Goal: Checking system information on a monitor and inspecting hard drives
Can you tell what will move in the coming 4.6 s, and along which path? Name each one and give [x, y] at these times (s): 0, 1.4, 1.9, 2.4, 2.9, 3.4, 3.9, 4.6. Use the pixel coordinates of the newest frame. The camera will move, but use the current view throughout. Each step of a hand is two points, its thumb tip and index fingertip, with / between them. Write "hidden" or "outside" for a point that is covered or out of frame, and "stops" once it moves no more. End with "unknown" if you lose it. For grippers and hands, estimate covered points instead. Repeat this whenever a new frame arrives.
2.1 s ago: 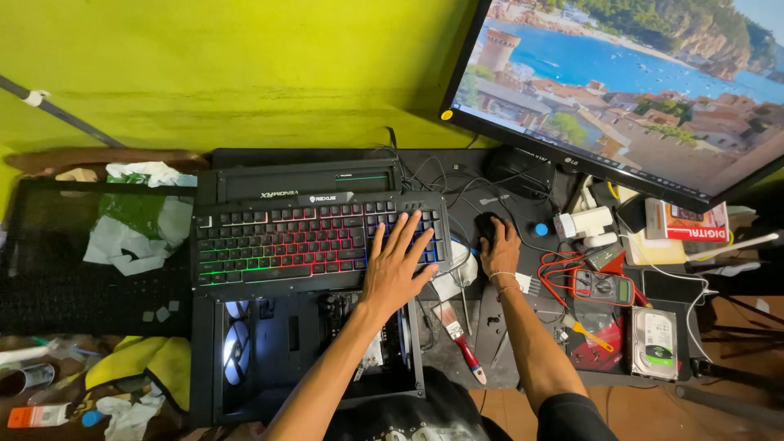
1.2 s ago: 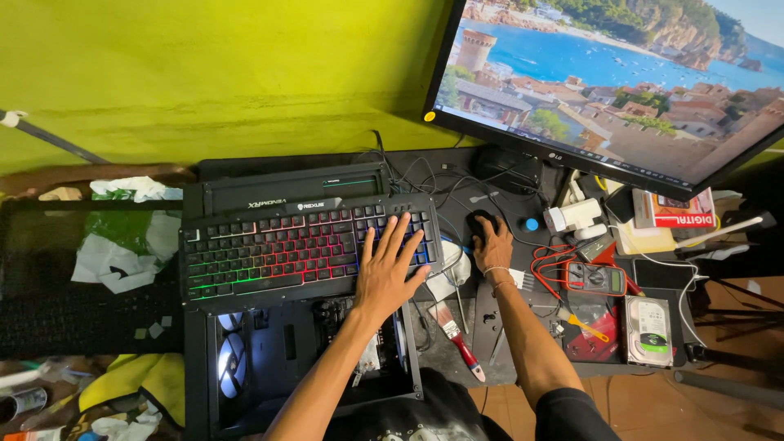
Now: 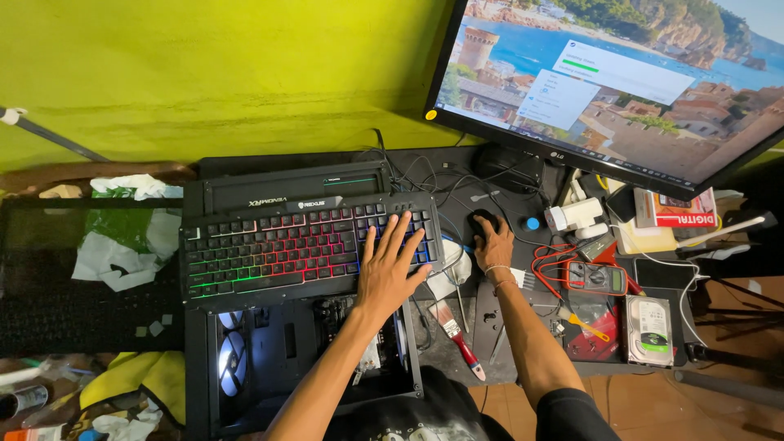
left hand: [430, 264]/[423, 232] [310, 259]/[291, 234] [274, 267]/[245, 246] [348, 258]/[325, 232] [350, 260]/[332, 232] stops
right hand: [477, 238]/[478, 218] [394, 219]/[393, 199] [344, 266]/[335, 245] [359, 277]/[351, 255] stops

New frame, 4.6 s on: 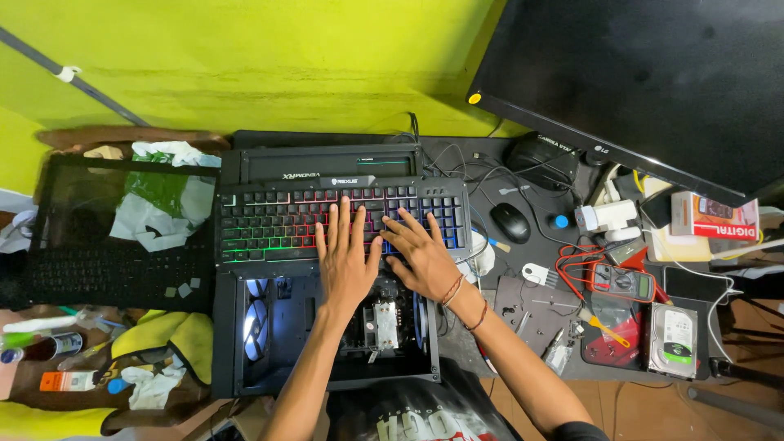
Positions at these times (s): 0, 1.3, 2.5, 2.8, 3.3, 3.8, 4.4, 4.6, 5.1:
right hand: [389, 260]/[380, 234] [493, 227]/[496, 207] [502, 236]/[499, 218] [503, 236]/[500, 219] [504, 235]/[500, 217] [503, 235]/[499, 216] [504, 236]/[501, 217] [501, 233]/[504, 212] [433, 217]/[432, 198]

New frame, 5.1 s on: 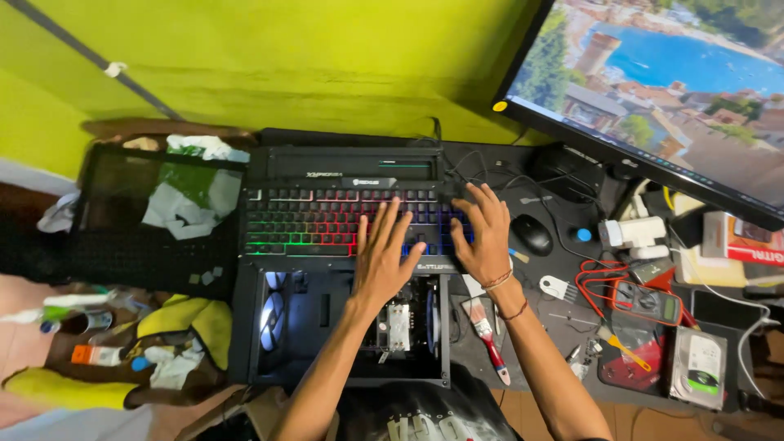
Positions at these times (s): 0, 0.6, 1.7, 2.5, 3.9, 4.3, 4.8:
left hand: [422, 246]/[408, 216] [296, 271]/[271, 249] [289, 245]/[253, 231] [279, 239]/[251, 221] [425, 275]/[421, 213] [425, 276]/[416, 205] [427, 275]/[417, 206]
right hand: [453, 221]/[452, 203] [308, 261]/[291, 245] [301, 255]/[289, 237] [281, 236]/[262, 214] [523, 252]/[523, 224] [520, 251]/[520, 228] [520, 252]/[519, 229]

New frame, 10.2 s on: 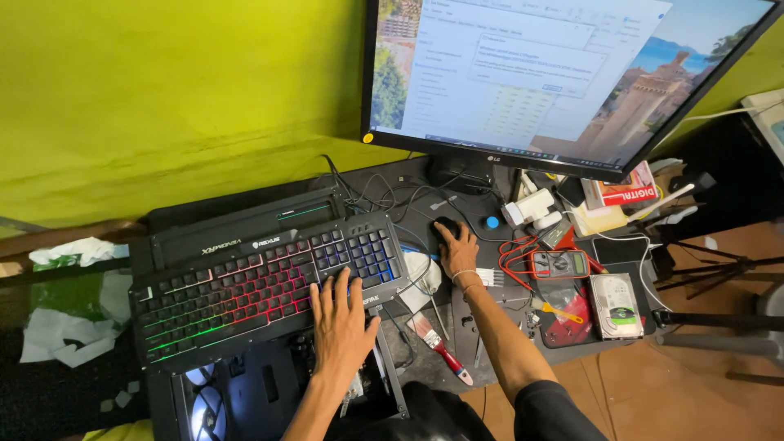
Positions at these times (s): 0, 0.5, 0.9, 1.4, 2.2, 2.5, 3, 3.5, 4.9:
left hand: [379, 318]/[357, 282] [374, 307]/[355, 282] [371, 302]/[348, 275] [370, 298]/[349, 272] [370, 299]/[350, 279] [369, 297]/[350, 280] stops

